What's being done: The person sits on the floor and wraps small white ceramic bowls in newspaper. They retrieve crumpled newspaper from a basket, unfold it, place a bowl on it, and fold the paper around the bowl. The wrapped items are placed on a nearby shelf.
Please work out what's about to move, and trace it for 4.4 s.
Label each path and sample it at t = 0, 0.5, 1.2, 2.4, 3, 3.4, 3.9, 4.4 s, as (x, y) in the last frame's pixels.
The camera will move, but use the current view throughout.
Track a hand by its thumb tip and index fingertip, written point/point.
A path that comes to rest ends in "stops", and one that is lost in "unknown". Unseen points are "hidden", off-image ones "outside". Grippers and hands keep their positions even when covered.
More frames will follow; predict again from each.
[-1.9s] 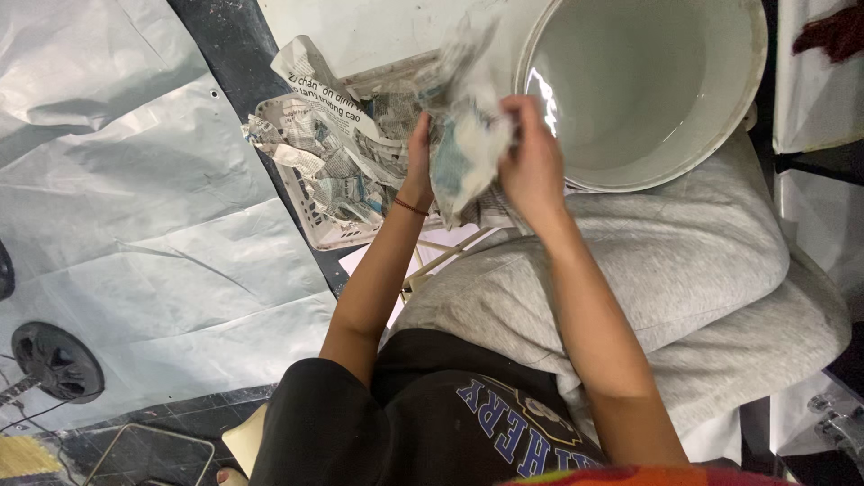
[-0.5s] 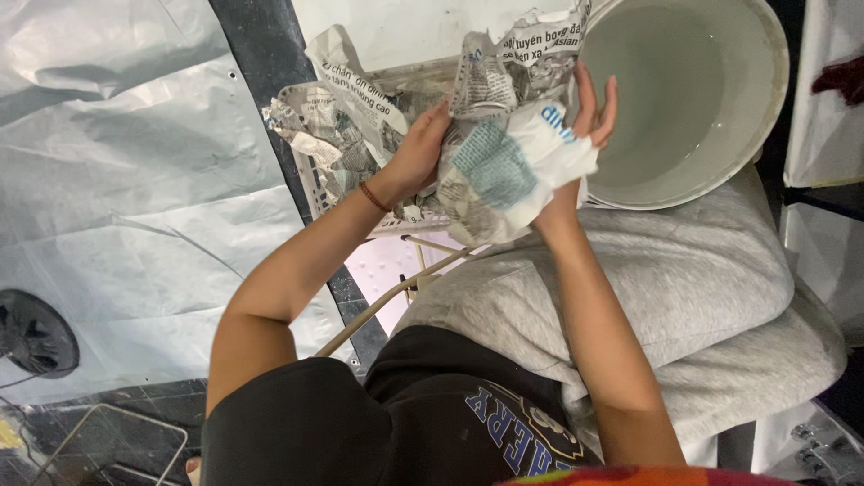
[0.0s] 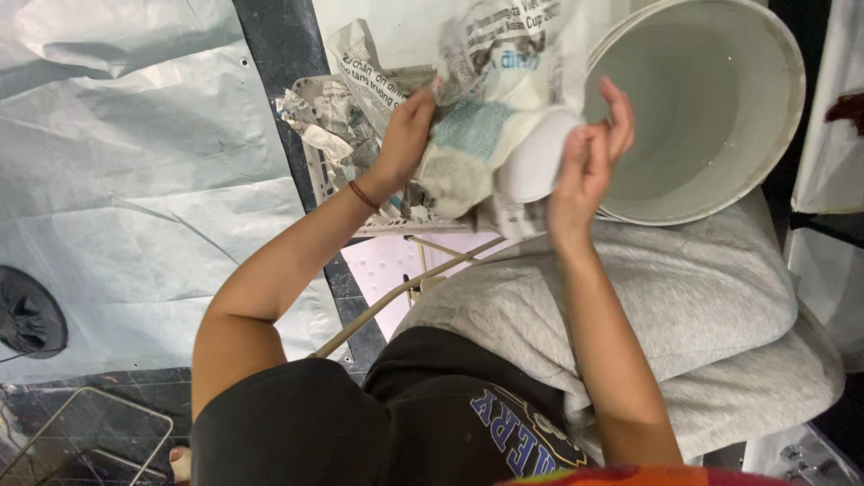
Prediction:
small white ceramic bowl with blue pattern: (537, 157) (570, 127) (551, 135) (500, 166) (577, 114) (573, 119) (570, 120) (561, 121)
crumpled newspaper sheet: (483, 121) (373, 190) (421, 157) (410, 141) (394, 139) (394, 125) (372, 129) (396, 125)
left hand: (437, 88)/(456, 88) (384, 188)/(368, 138) (405, 127)/(374, 103) (362, 163)/(377, 120) (428, 187)/(413, 130) (412, 157)/(391, 122) (380, 144)/(370, 145) (393, 160)/(358, 151)
right hand: (575, 128)/(566, 147) (613, 118)/(594, 122) (590, 124)/(575, 131) (524, 138)/(527, 151) (617, 98)/(601, 118) (616, 102)/(601, 124) (613, 100)/(598, 120) (603, 99)/(593, 118)

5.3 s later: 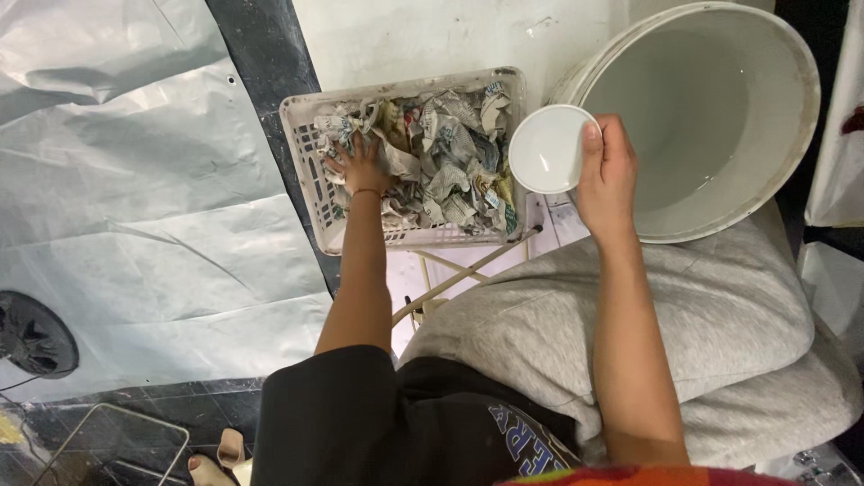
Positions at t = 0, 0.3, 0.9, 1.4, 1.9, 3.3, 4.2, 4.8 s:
small white ceramic bowl with blue pattern: (552, 149) (554, 148) (559, 140) (558, 143) (538, 143) (494, 178) (507, 139) (599, 136)
crumpled newspaper sheet: (371, 146) (389, 153) (415, 157) (411, 164) stops
pile of crumpled newspaper scraps: (452, 162) (452, 162) (448, 178) (458, 169) (453, 179) (449, 178) (452, 186) (473, 181)
left hand: (398, 181)/(378, 134) (393, 174)/(383, 130) (465, 161)/(476, 122) (439, 173)/(444, 154) (487, 183)/(495, 158) (467, 184)/(468, 155) (486, 166)/(486, 146) (549, 124)/(566, 104)
right hand: (592, 124)/(585, 138) (594, 124)/(588, 137) (591, 124)/(592, 133) (594, 127)/(591, 129) (571, 128)/(575, 123) (508, 159)/(516, 154) (536, 128)/(534, 134) (609, 144)/(636, 116)

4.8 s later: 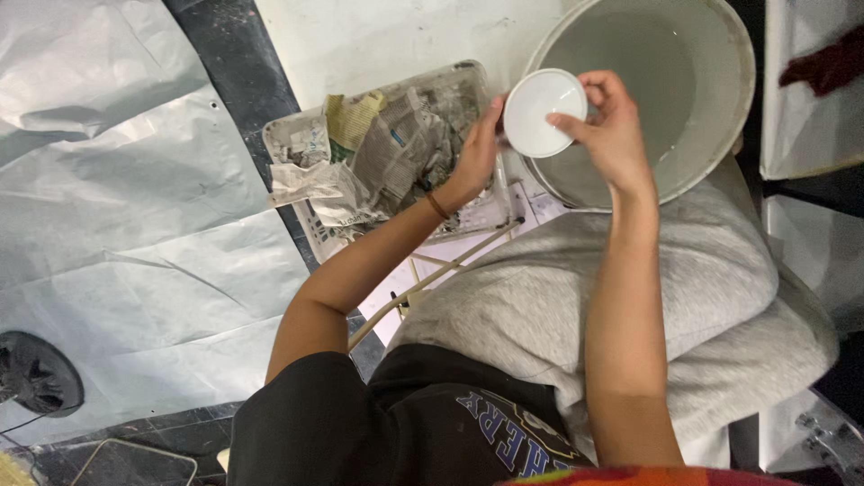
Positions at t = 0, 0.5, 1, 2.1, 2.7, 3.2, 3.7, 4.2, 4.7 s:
small white ceramic bowl with blue pattern: (544, 112) (482, 134) (484, 131) (469, 180) (450, 181) (454, 183) (456, 185) (438, 174) (457, 159)
crumpled newspaper sheet: (371, 155) (367, 162) (406, 148) hidden hidden hidden hidden hidden hidden
pile of crumpled newspaper scraps: (435, 162) (435, 162) (384, 169) (393, 174) (392, 163) (400, 162) (411, 157) (398, 166) (393, 173)
left hand: (498, 108)/(513, 87) (407, 194)/(360, 137) (476, 173)/(445, 123) (431, 177)/(427, 180) (370, 193)/(326, 212) (394, 192)/(358, 187) (414, 180)/(392, 169) (389, 199)/(362, 200) (438, 198)/(426, 148)
right hand: (554, 118)/(575, 89) (496, 122)/(505, 102) (500, 120)/(505, 104) (476, 156)/(480, 152) (459, 159)/(462, 156) (462, 162)/(467, 160) (465, 164)/(467, 163) (452, 153)/(455, 148) (476, 140)/(476, 137)

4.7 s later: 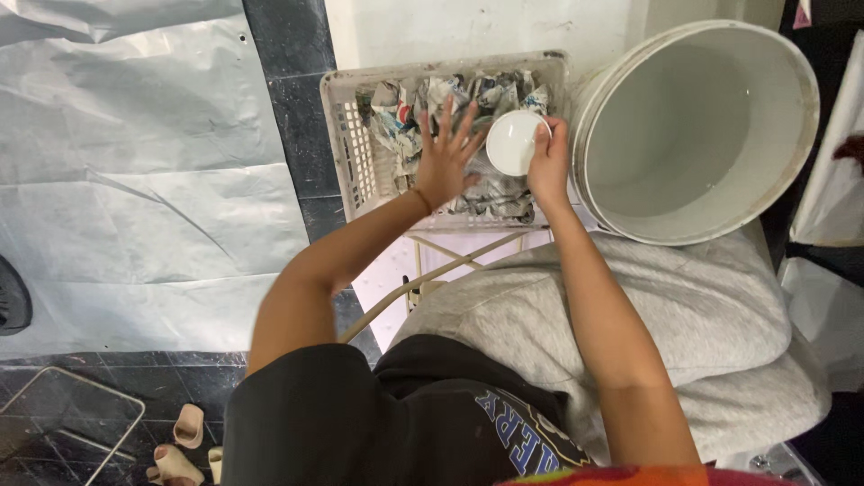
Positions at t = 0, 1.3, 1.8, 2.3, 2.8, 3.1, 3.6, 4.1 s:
small white ceramic bowl with blue pattern: (517, 142) (681, 125) (673, 117) (649, 104) (652, 110) (665, 114) (664, 119) (661, 121)
pile of crumpled newspaper scraps: (452, 142) (498, 119) stops
left hand: (487, 178)/(489, 124) (666, 93)/(679, 114) (669, 101)/(674, 111) (643, 92)/(635, 106) (654, 89)/(629, 116) (657, 115)/(652, 94) (659, 94)/(643, 104) (664, 111)/(654, 114)
right hand: (544, 125)/(542, 123) (678, 121)/(722, 119) (677, 122)/(688, 112) (645, 130)/(665, 116) (674, 111)/(682, 108) (706, 119)/(689, 117) (711, 115)/(694, 125) (701, 121)/(692, 123)

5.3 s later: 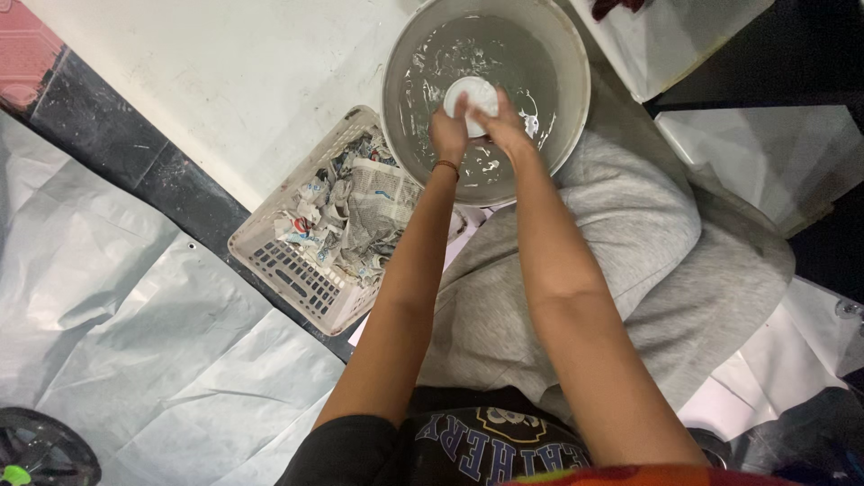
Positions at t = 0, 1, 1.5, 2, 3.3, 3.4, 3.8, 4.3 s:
small white ceramic bowl with blue pattern: (471, 104) (454, 115) (470, 105) (443, 98) (483, 117) (493, 125) (508, 152) (490, 283)
dark red cloth: (617, 7) (617, 7) (617, 7) outside (591, 147) (596, 179) (581, 266) (543, 266)
left hand: (461, 94)/(456, 105) (443, 87)/(466, 92) (481, 128)/(475, 75) (468, 106)/(452, 83) (466, 86)/(498, 54) (510, 119)/(510, 69) (521, 194)/(543, 148) (480, 303)/(529, 282)
right hand: (479, 96)/(486, 78) (453, 125)/(449, 111) (516, 93)/(508, 80) (591, 14)/outside (617, 112)/(616, 84) (606, 152)/(601, 127) (565, 236)/(556, 221) (559, 239)/(557, 210)

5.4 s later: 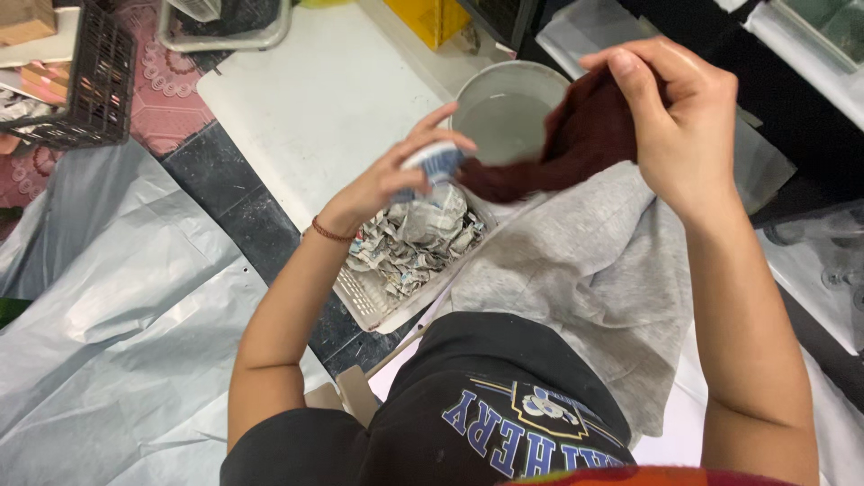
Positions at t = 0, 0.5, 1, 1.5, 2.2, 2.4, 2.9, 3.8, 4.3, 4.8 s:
small white ceramic bowl with blue pattern: (432, 166) (451, 143) hidden hidden hidden hidden hidden hidden (434, 156) (419, 133)
dark red cloth: (581, 138) (548, 131) (448, 169) (491, 168) (461, 125) (433, 129) (498, 169) (492, 126) (481, 195) (534, 143)
left hand: (434, 188)/(471, 145) (462, 162)/(483, 120) (478, 171)/(486, 124) (447, 185)/(473, 156) (440, 116)/(460, 110) (422, 117)/(429, 102) (482, 150)/(467, 122) (500, 196)/(496, 167) (424, 114)/(469, 77) (368, 111)/(402, 73)
right hand: (612, 60)/(590, 73) (599, 28)/(588, 35) (434, 209)/(477, 101) (486, 171)/(527, 86) (445, 198)/(430, 134) (440, 196)/(428, 153) (523, 131)/(529, 133) (530, 96)/(523, 81) (461, 144)/(469, 123) (568, 95)/(575, 74)

